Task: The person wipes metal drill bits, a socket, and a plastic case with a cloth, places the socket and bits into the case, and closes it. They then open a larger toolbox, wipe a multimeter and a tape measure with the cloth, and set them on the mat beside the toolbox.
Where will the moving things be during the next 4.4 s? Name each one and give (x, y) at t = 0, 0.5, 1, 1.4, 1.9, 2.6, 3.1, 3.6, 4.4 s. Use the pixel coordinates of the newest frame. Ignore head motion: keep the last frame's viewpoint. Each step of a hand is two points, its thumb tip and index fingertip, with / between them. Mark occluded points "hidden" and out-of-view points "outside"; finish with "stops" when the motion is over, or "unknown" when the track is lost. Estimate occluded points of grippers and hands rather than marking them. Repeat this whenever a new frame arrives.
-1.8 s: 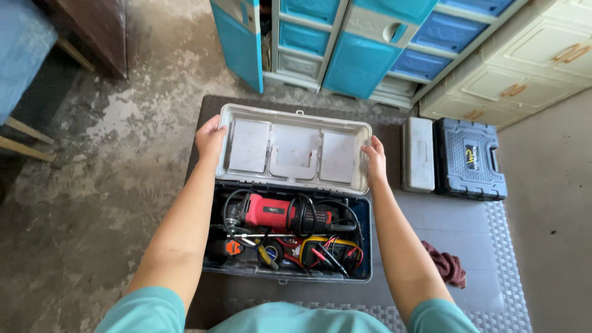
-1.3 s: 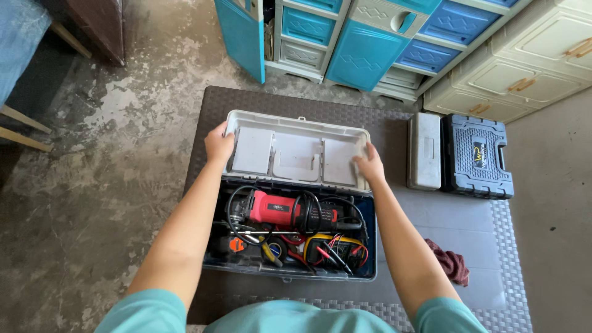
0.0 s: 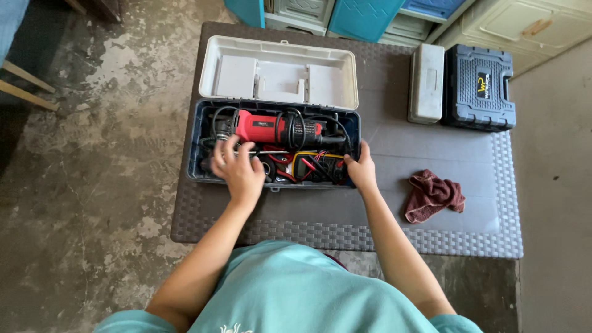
yellow multimeter with leads: (320, 166) (334, 170) (328, 164) (368, 170) (410, 199) (409, 188) (417, 187) (388, 181) (407, 187)
maroon cloth: (433, 195) (433, 195) (433, 195) (433, 195) (433, 195) (433, 195) (433, 195) (433, 195) (417, 188)
left hand: (254, 162)/(251, 148) (317, 170)/(329, 151) (312, 172)/(316, 153) (383, 155)/(371, 141) (434, 196)/(419, 183) (447, 198)/(434, 181) (426, 185)/(408, 173) (380, 156)/(384, 159) (387, 161)/(419, 174)
right hand: (347, 157)/(361, 142) (359, 181)/(365, 166) (349, 180)/(356, 157) (390, 192)/(399, 160) (413, 214)/(421, 194) (406, 194)/(407, 187) (422, 195)/(413, 190) (426, 198)/(421, 196) (456, 197)/(458, 183)

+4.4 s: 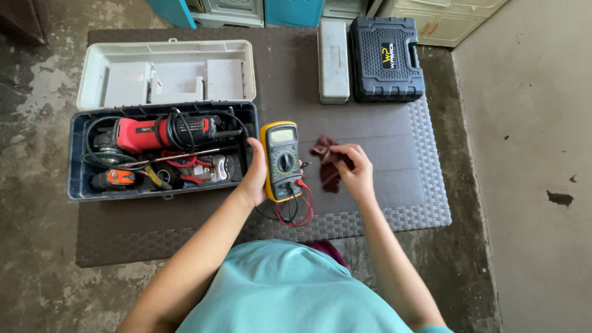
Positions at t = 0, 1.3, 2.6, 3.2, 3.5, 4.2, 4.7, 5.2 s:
yellow multimeter with leads: (282, 161) (286, 171) (281, 164) (285, 161) (280, 165) (275, 158) (260, 139) (261, 141)
maroon cloth: (329, 163) (305, 146) (303, 172) (294, 163) (312, 204) (324, 190) (308, 179) (293, 172)
left hand: (249, 137)/(296, 146) (254, 146)/(300, 149) (255, 135)/(298, 149) (261, 138)/(296, 148) (253, 139)/(289, 148) (244, 133)/(285, 140) (219, 126)/(266, 121) (221, 147)/(263, 123)
right hand: (339, 163)/(334, 148) (312, 154)/(301, 147) (311, 192)/(290, 175) (301, 187)/(287, 157) (324, 190)/(299, 179) (332, 179)/(312, 164) (321, 190)/(303, 172) (290, 167)/(293, 161)

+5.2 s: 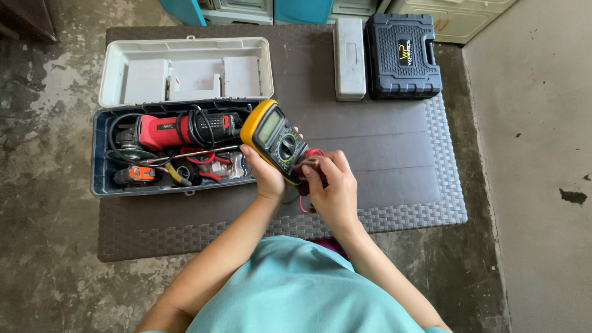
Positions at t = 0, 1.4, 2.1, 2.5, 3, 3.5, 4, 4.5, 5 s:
yellow multimeter with leads: (277, 142) (280, 133) (286, 145) (274, 134) (273, 138) (274, 135) (284, 133) (290, 154) (292, 154)
maroon cloth: (306, 173) (310, 176) (321, 157) (344, 158) (318, 173) (311, 174) (316, 158) (305, 178) (299, 160)
left hand: (238, 147)/(279, 123) (234, 130)/(284, 115) (243, 127)/(298, 127) (231, 124)/(274, 112) (232, 129)/(262, 111) (232, 127)/(268, 113) (252, 128)/(287, 118) (270, 129)/(301, 141) (271, 128)/(301, 140)
right hand: (307, 168)/(310, 162) (315, 173)/(312, 155) (312, 160)/(321, 153) (340, 159)/(343, 148) (328, 191)/(314, 171) (315, 173)/(307, 161) (309, 182)/(295, 166) (311, 200)/(293, 189) (315, 177)/(298, 165)

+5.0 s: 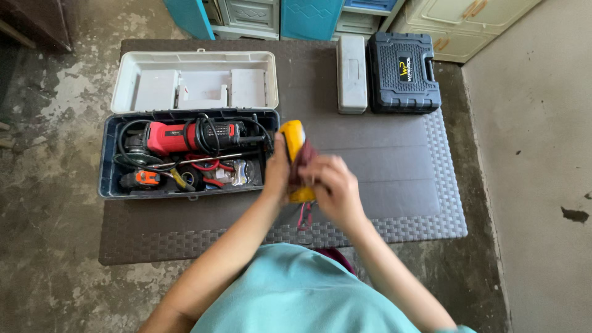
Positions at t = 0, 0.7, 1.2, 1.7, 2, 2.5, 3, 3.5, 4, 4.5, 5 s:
yellow multimeter with leads: (296, 161) (292, 165) (307, 165) (311, 172) (312, 175) (316, 175) (313, 177) (309, 178) (317, 170) (319, 180) (309, 180)
maroon cloth: (303, 166) (308, 186) (337, 135) (325, 144) (334, 138) (336, 142) (349, 152) (322, 162) (320, 153) (338, 147) (332, 149)
left hand: (276, 136)/(304, 148) (278, 138)/(301, 151) (313, 158)/(302, 151) (322, 165)/(307, 145) (326, 172)/(312, 155) (331, 169)/(314, 154) (322, 168)/(309, 157) (321, 179)/(308, 166) (330, 179)/(304, 168) (329, 181)/(311, 166) (317, 165)/(310, 153)
right hand: (318, 183)/(303, 170) (308, 193)/(308, 181) (343, 120)/(343, 121) (323, 148)/(329, 147) (336, 130)/(339, 138) (334, 138)/(343, 140) (324, 163)/(330, 159) (319, 162)/(328, 160) (342, 147)/(343, 141) (343, 145)/(338, 136) (335, 142)/(327, 133)

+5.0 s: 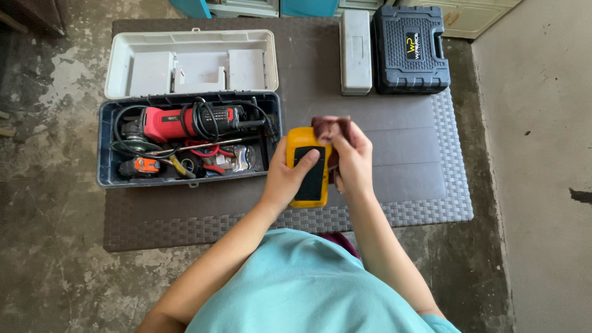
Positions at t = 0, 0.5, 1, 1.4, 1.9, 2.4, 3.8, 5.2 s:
yellow multimeter with leads: (308, 167) (310, 159) (294, 152) (309, 155) (286, 140) (297, 154) (295, 152) (294, 139)
maroon cloth: (332, 135) (333, 153) (352, 158) (302, 160) (292, 190) (316, 164) (308, 168) (306, 179)
left hand: (316, 152)/(310, 140) (305, 151)/(318, 135) (267, 127)/(302, 132) (293, 136)/(306, 121) (263, 118)/(298, 135) (282, 126)/(312, 135) (287, 132)/(302, 142) (269, 116)/(302, 119)
right hand: (335, 128)/(327, 118) (335, 157)/(332, 135) (360, 156)/(359, 140) (319, 162)/(296, 145) (303, 195)/(289, 183) (305, 179)/(310, 152) (306, 180)/(298, 173) (312, 181)/(307, 172)

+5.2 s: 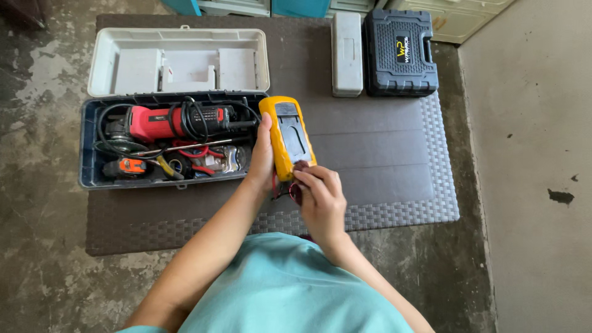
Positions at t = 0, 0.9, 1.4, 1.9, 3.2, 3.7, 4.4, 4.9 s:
yellow multimeter with leads: (288, 139) (281, 140) (304, 147) (334, 141) (372, 138) (382, 136) stops
maroon cloth: (300, 179) (313, 166) (320, 152) (358, 183) (379, 213) (377, 199) (363, 189) (369, 190)
left hand: (262, 116)/(295, 118) (248, 119)/(287, 114) (282, 124)/(308, 125) (328, 126)/(308, 134) (385, 128)/(348, 125) (378, 174)/(381, 164) (370, 220)/(373, 218) (387, 162)/(385, 173)
right hand: (306, 181)/(301, 173) (320, 157)/(318, 150) (329, 148)/(326, 142) (375, 177)/(377, 168) (386, 196)/(390, 188) (400, 182)/(389, 175) (375, 182)/(380, 177) (365, 184)/(371, 175)

